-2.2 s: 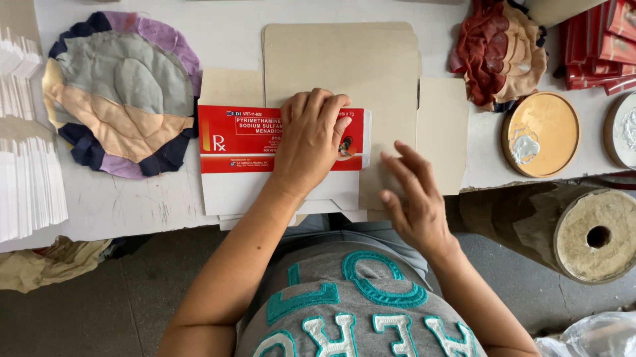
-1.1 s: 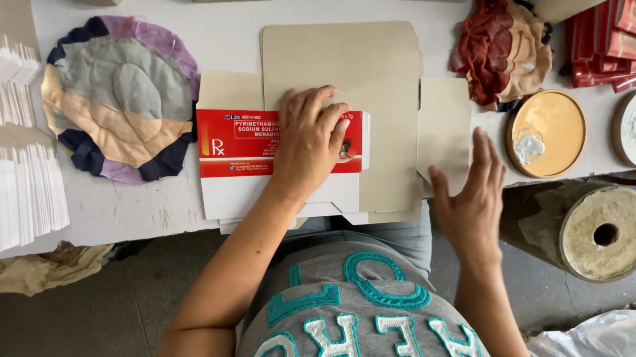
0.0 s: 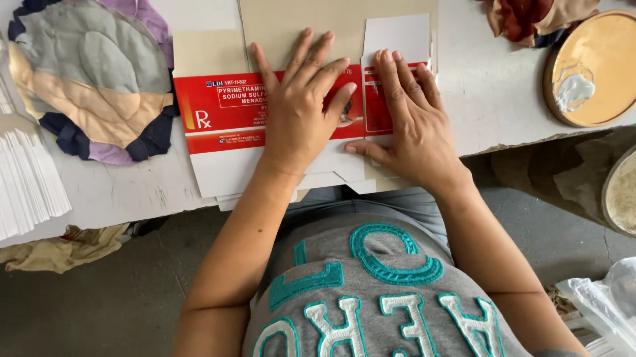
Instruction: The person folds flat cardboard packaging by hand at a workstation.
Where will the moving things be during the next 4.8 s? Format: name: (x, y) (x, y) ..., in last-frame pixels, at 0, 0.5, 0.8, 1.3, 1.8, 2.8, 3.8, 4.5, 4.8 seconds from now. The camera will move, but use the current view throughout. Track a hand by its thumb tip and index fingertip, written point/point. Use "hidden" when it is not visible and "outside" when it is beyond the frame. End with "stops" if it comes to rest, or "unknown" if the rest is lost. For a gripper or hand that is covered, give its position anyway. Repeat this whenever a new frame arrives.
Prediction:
red and white cardboard carton: (313, 87) (313, 88) (314, 88) (317, 91) (324, 97) hidden hidden hidden hidden
red and white cardboard carton: hidden hidden hidden hidden hidden (308, 98) (327, 89) (312, 89) (316, 90)
left hand: (355, 85)/(344, 68) (352, 82)/(344, 58) (351, 82)/(345, 57) (372, 122)/(368, 68) (380, 156)/(367, 77) (218, 107)/(202, 60) (277, 114)/(250, 56) (318, 78)/(306, 64) (327, 77)/(315, 66)
right hand: (343, 154)/(389, 56) (341, 152)/(388, 56) (341, 150)/(387, 56) (386, 106)/(390, 55) (382, 94)/(405, 13) (364, 144)/(380, 83) (346, 170)/(384, 75) (516, 121)/(562, 92) (517, 122)/(554, 102)

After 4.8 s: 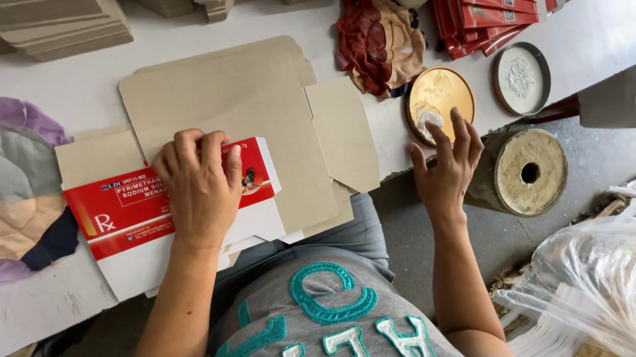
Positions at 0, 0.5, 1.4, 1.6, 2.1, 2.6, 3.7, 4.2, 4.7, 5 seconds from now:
red and white cardboard carton: (231, 161) (242, 163) (240, 163) (241, 164) (245, 161) (234, 169) (235, 160) (234, 165) (239, 177) hidden
left hand: (238, 148)/(224, 141) (251, 151)/(236, 148) (253, 151)/(237, 146) (253, 150)/(238, 147) (242, 152)/(236, 147) (244, 157)/(240, 152) (292, 187)/(270, 135) (299, 211)/(266, 133) (303, 218)/(270, 141) (257, 196)/(216, 139)
right hand: (409, 145)/(428, 126) (298, 177)/(281, 151) (294, 221)/(282, 195) (294, 223)/(281, 192) (371, 161)/(393, 120) (297, 174)/(292, 132) (273, 202)/(268, 94) unknown

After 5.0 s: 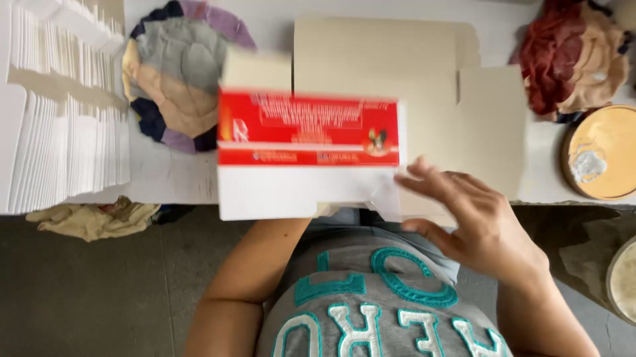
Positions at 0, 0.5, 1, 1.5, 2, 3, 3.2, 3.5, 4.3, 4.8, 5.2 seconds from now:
red and white cardboard carton: (363, 119) (376, 106) (381, 101) (378, 98) (367, 107) (373, 109) (372, 109) (369, 108) (373, 110) stops
left hand: (380, 150)/(369, 85) (231, 57)/(231, 28) (322, 116)/(299, 72) (337, 113)/(336, 73) (377, 95)/(365, 86) (388, 101)/(373, 89) (386, 101)/(372, 90) (387, 100)/(372, 90) (388, 97)/(371, 88) (389, 104)/(370, 81) (390, 104)/(372, 83)
right hand: (415, 201)/(432, 146) (401, 150)/(437, 93) (391, 168)/(431, 88) (381, 171)/(427, 95) (555, 164)/(614, 145) (414, 135)/(419, 103) (404, 133)/(407, 100) (395, 135)/(405, 97) (394, 193)/(407, 154) (433, 129)/(448, 79) (431, 153)/(445, 109)

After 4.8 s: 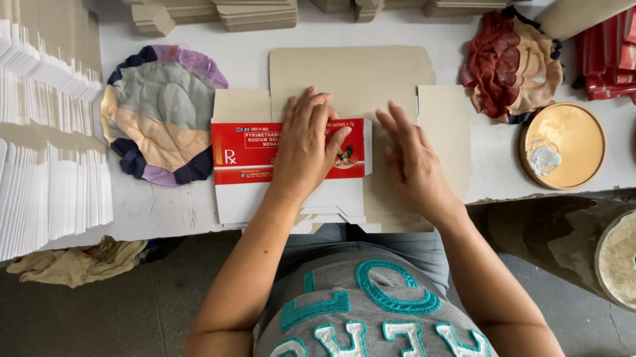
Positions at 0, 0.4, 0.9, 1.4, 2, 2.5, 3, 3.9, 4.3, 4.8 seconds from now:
red and white cardboard carton: (338, 136) (339, 135) (340, 137) (333, 138) (328, 136) (335, 135) (319, 135) hidden hidden hidden
red and white cardboard carton: hidden hidden hidden hidden hidden hidden hidden (348, 135) (347, 132) (363, 144)
left hand: (351, 130)/(332, 109) (353, 130)/(332, 111) (348, 127)/(334, 124) (348, 127)/(336, 123) (355, 133)/(336, 123) (379, 184)/(375, 120) (370, 181)/(357, 106) (265, 137)/(255, 104) (302, 162)/(278, 119) (325, 159)/(278, 114)
right hand: (395, 149)/(400, 104) (397, 172)/(401, 131) (473, 159)/(529, 117) (386, 154)/(389, 115) (349, 199)/(391, 109) (386, 126)/(410, 51) unknown

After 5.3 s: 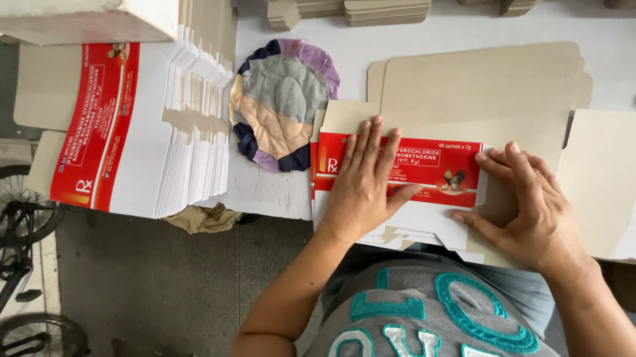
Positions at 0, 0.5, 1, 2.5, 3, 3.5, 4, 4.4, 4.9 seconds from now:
red and white cardboard carton: (462, 159) (460, 159) (458, 158) (457, 154) (455, 154) (455, 160) (440, 176) (437, 180) (441, 175)
left hand: (420, 190)/(391, 127) (388, 169)/(368, 126) (392, 175)/(367, 121) (395, 165)/(368, 120) (395, 167)/(370, 113) (398, 171)/(374, 118) (404, 180)/(373, 125) (397, 181)/(371, 129) (398, 182)/(371, 130)
right hand: (457, 215)/(511, 143) (454, 215)/(506, 144) (450, 216)/(498, 150) (459, 212)/(514, 141) (449, 224)/(510, 152) (448, 226)/(510, 156) (451, 233)/(502, 163) (447, 234)/(493, 165) (448, 227)/(493, 157)

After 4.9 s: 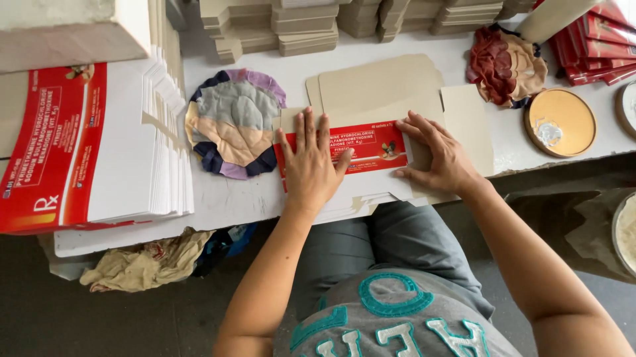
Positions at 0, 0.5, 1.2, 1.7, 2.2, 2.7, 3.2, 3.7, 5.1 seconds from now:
red and white cardboard carton: (380, 137) (375, 140) (373, 133) (380, 136) (390, 137) (383, 139) (384, 136) (382, 131) (362, 131)
left hand: (351, 151)/(321, 115) (493, 259)/(518, 245) outside outside outside (569, 258)/(582, 264) (367, 119)/(365, 117) (315, 139)/(299, 114) (373, 121)/(365, 116)
right hand: (395, 178)/(409, 114) (396, 173)/(399, 125) (384, 172)/(393, 121) (387, 174)/(396, 123) (397, 177)/(405, 125) (394, 177)/(403, 124) (396, 174)/(406, 122) (398, 170)/(414, 116) (527, 158)/(558, 132)

